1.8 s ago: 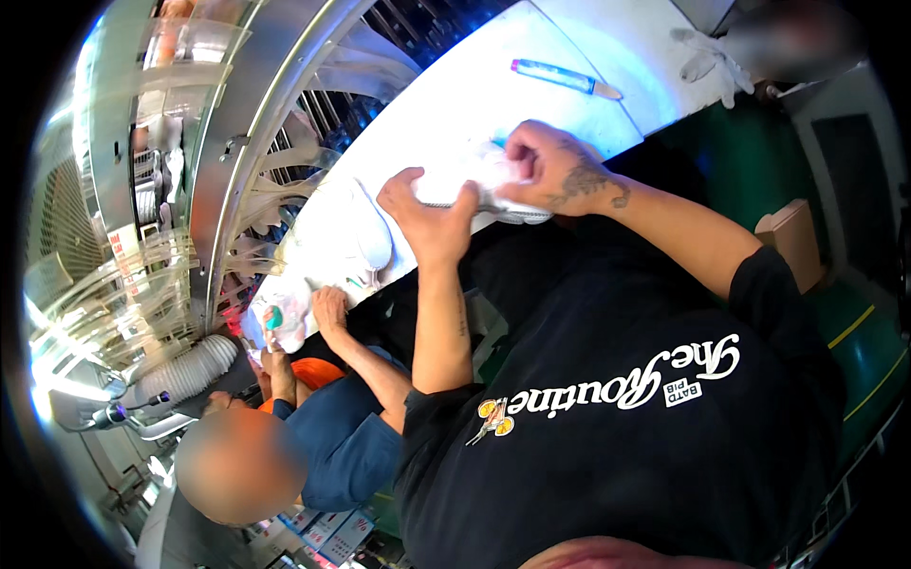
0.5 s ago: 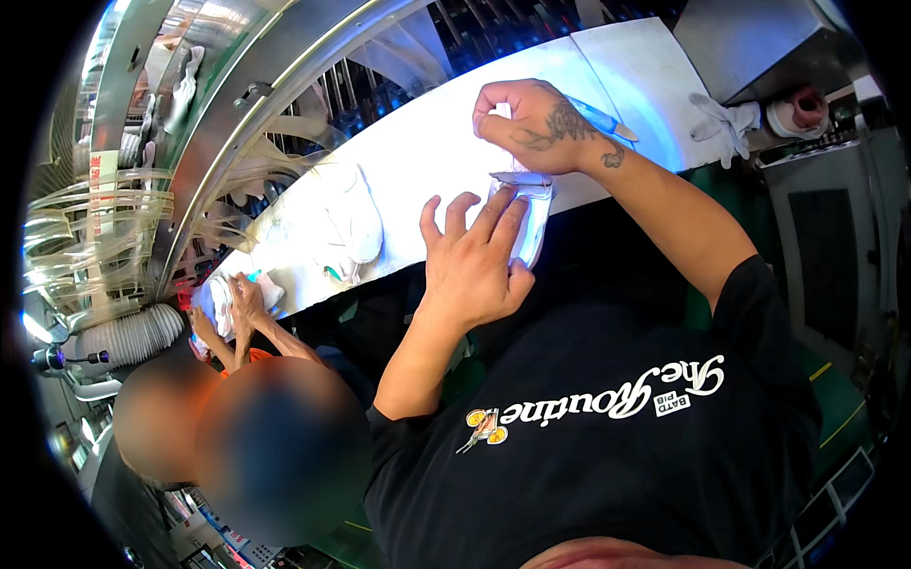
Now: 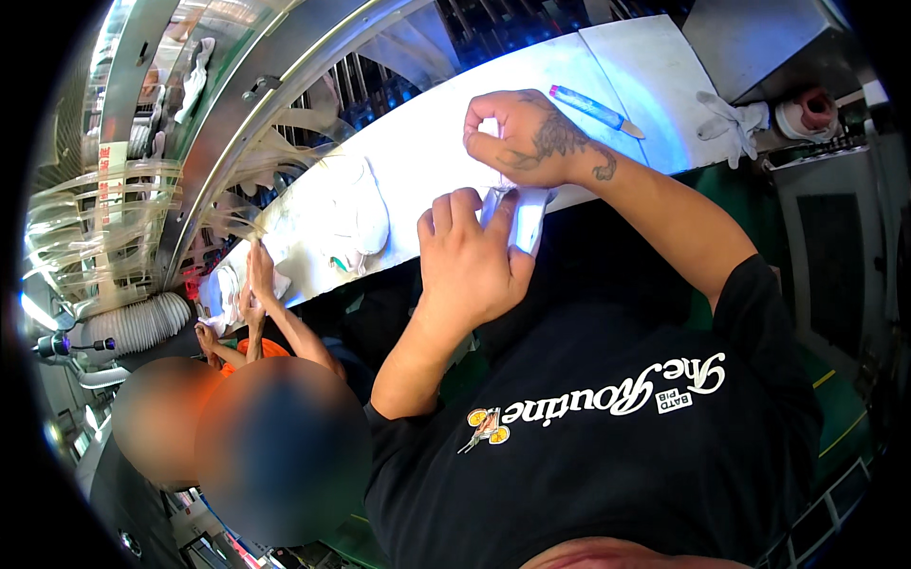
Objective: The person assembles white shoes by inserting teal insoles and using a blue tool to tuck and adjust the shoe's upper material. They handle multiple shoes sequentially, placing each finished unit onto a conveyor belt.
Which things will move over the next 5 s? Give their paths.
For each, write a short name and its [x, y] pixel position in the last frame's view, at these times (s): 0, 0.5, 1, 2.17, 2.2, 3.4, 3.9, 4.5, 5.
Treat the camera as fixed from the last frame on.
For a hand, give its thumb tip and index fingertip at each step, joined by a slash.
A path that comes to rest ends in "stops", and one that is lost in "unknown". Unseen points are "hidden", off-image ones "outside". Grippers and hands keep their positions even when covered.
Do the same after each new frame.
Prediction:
white and pink sneaker on a teal last: [512, 199] [516, 193] [539, 237] [534, 239] [535, 237] [535, 210] [542, 209] [534, 207] [487, 216]
left hand: [512, 252]/[507, 200] [517, 241]/[493, 204] [541, 271]/[519, 235] [551, 277]/[517, 242] [552, 277]/[515, 241] [547, 262]/[503, 195] [559, 259]/[518, 190] [543, 256]/[507, 192] [510, 267]/[473, 193]
right hand: [470, 142]/[477, 139] [480, 136]/[491, 145] [557, 207]/[550, 194] [562, 273]/[563, 233] [561, 273]/[562, 232] [557, 260]/[513, 145] [562, 250]/[517, 156] [537, 238]/[520, 145] [522, 243]/[516, 215]

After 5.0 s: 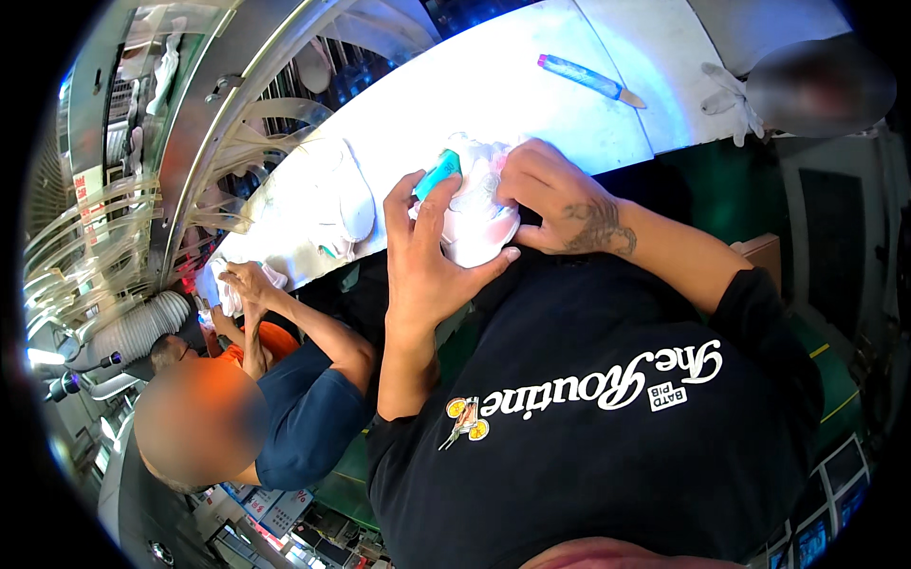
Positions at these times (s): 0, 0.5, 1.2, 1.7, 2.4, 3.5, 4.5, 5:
white and pink sneaker on a teal last: [474, 202] [469, 201] [477, 193] [456, 198] [459, 188] [459, 189] [468, 194] [475, 185]
left hand: [501, 253]/[458, 180] [495, 249]/[447, 181] [512, 266]/[460, 182] [474, 247]/[441, 188] [479, 246]/[448, 173] [461, 236]/[428, 184] [476, 242]/[449, 187] [487, 235]/[465, 174]
right hand: [514, 226]/[505, 200] [505, 214]/[509, 186] [499, 240]/[504, 216] [485, 223]/[476, 183] [479, 223]/[491, 203] [489, 213]/[482, 143] [490, 211]/[485, 142] [478, 222]/[493, 132]

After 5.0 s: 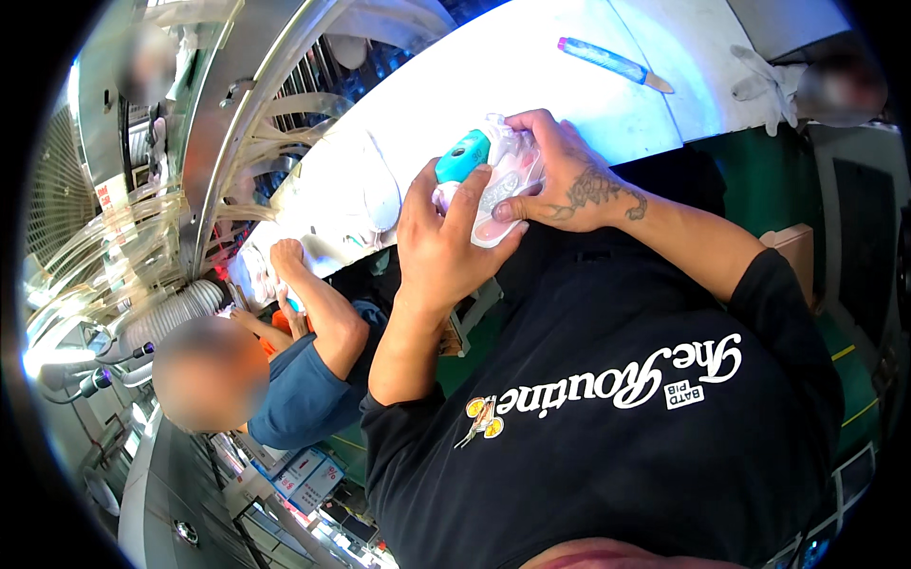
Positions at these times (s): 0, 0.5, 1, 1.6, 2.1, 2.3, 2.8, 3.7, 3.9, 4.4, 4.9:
white and pink sneaker on a teal last: [494, 179] [524, 177] [516, 174] [608, 132] [532, 104] [530, 107] [528, 108] [537, 116] [532, 116] [544, 120] [544, 123]
blue tool with a pink end: [613, 63] [613, 63] [613, 63] [613, 63] [593, 49] [595, 25] [584, 81] [611, 49] [563, 101] [619, 63] [602, 72]
left hand: [508, 229]/[482, 170] [561, 227]/[466, 161] [546, 219]/[459, 163] [605, 165]/[572, 93] [538, 148]/[494, 77] [548, 152]/[493, 83] [562, 152]/[497, 83] [546, 147]/[505, 89] [549, 145]/[506, 90] [544, 157]/[518, 92] [552, 155]/[526, 98]
right hand: [497, 217]/[511, 122] [526, 229]/[533, 104] [524, 214]/[527, 102] [647, 125]/[602, 106] [588, 62]/[594, 42] [573, 38]/[577, 30] [561, 39]/[576, 67] [573, 63]/[593, 42] [536, 144]/[535, 66] [593, 6]/[604, 40] [575, 28]/[593, 59]

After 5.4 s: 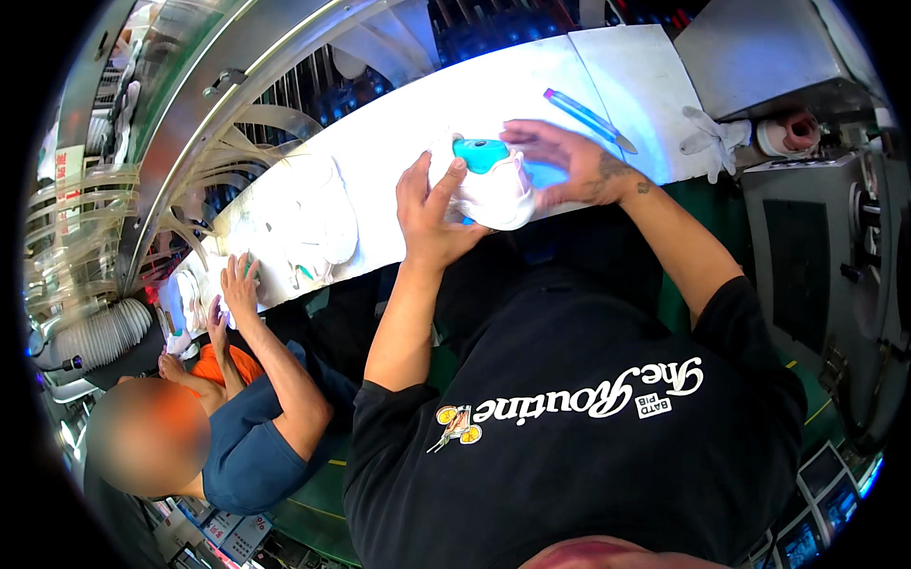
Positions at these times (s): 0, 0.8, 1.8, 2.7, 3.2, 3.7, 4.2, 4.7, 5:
white and pink sneaker on a teal last: [491, 185] [509, 167] [519, 168] [489, 207] [449, 222] [449, 218] [428, 231] [456, 175] [438, 158]
left hand: [494, 211]/[466, 162] [516, 198]/[501, 152] [510, 205]/[482, 122] [474, 234]/[470, 143] [416, 219]/[414, 185] [421, 208]/[410, 203] [427, 238]/[390, 214] [440, 192]/[405, 180] [410, 163]/[387, 160]
right hand: [531, 203]/[506, 126] [502, 208]/[520, 154] [528, 176]/[530, 135] [492, 244]/[479, 125] [456, 287]/[457, 152] [456, 267]/[448, 159] [458, 262]/[446, 180] [593, 140]/[606, 111] [585, 137]/[595, 108]

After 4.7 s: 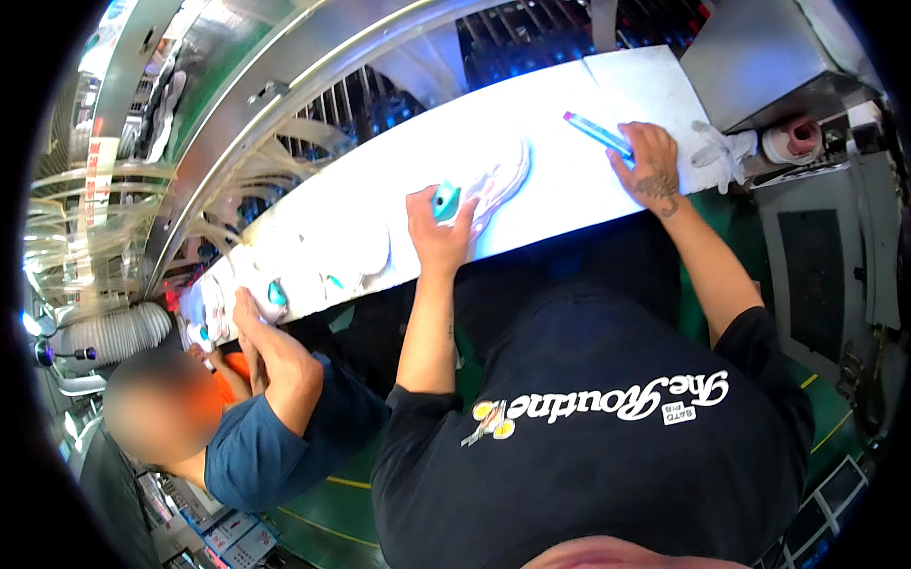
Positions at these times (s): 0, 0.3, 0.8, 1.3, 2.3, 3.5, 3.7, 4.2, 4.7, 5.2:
white and pink sneaker on a teal last: [484, 185] [466, 169] [546, 170] hidden hidden hidden hidden hidden hidden hidden
white shoe upper on a teal last: hidden hidden hidden hidden hidden [447, 169] [447, 169] [456, 174] [482, 205] [486, 216]
white shoe sole: hidden hidden hidden [147, 119] [147, 119] [175, 107] [182, 127] [563, 174] [556, 191] [555, 193]
left hand: [468, 200]/[436, 188] [441, 173]/[418, 169] [533, 212]/[521, 190] [489, 191]/[454, 171] [428, 83]/[410, 85] [184, 135]/[175, 146] [214, 139]/[206, 157] [473, 205]/[436, 172] [489, 228]/[460, 189] [499, 199]/[505, 192]
right hand: [612, 153]/[623, 125] [603, 150]/[612, 121] [541, 195]/[558, 160] unknown

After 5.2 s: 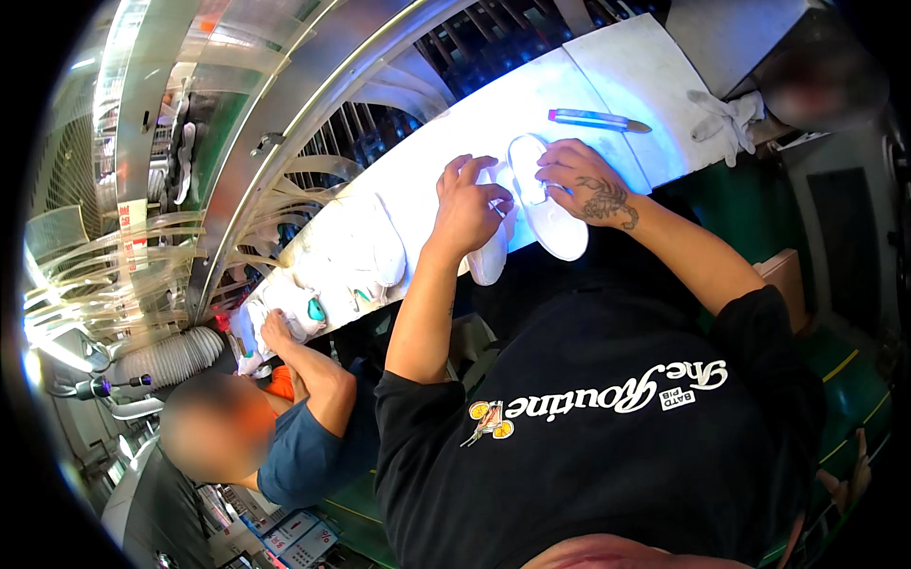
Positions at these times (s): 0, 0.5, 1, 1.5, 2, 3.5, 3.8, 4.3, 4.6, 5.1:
white shoe sole: [548, 199] [536, 221] [538, 222] [531, 221] [537, 222] [535, 221] [536, 220] [535, 220] stops
right hand: [552, 189]/[542, 177] [524, 205]/[523, 195] [526, 202]/[523, 194] [525, 197]/[527, 190] [536, 197]/[536, 191] [521, 201]/[522, 192] [522, 202]/[524, 193] [522, 204]/[522, 195] [524, 200]/[525, 193] [532, 196]/[529, 182]

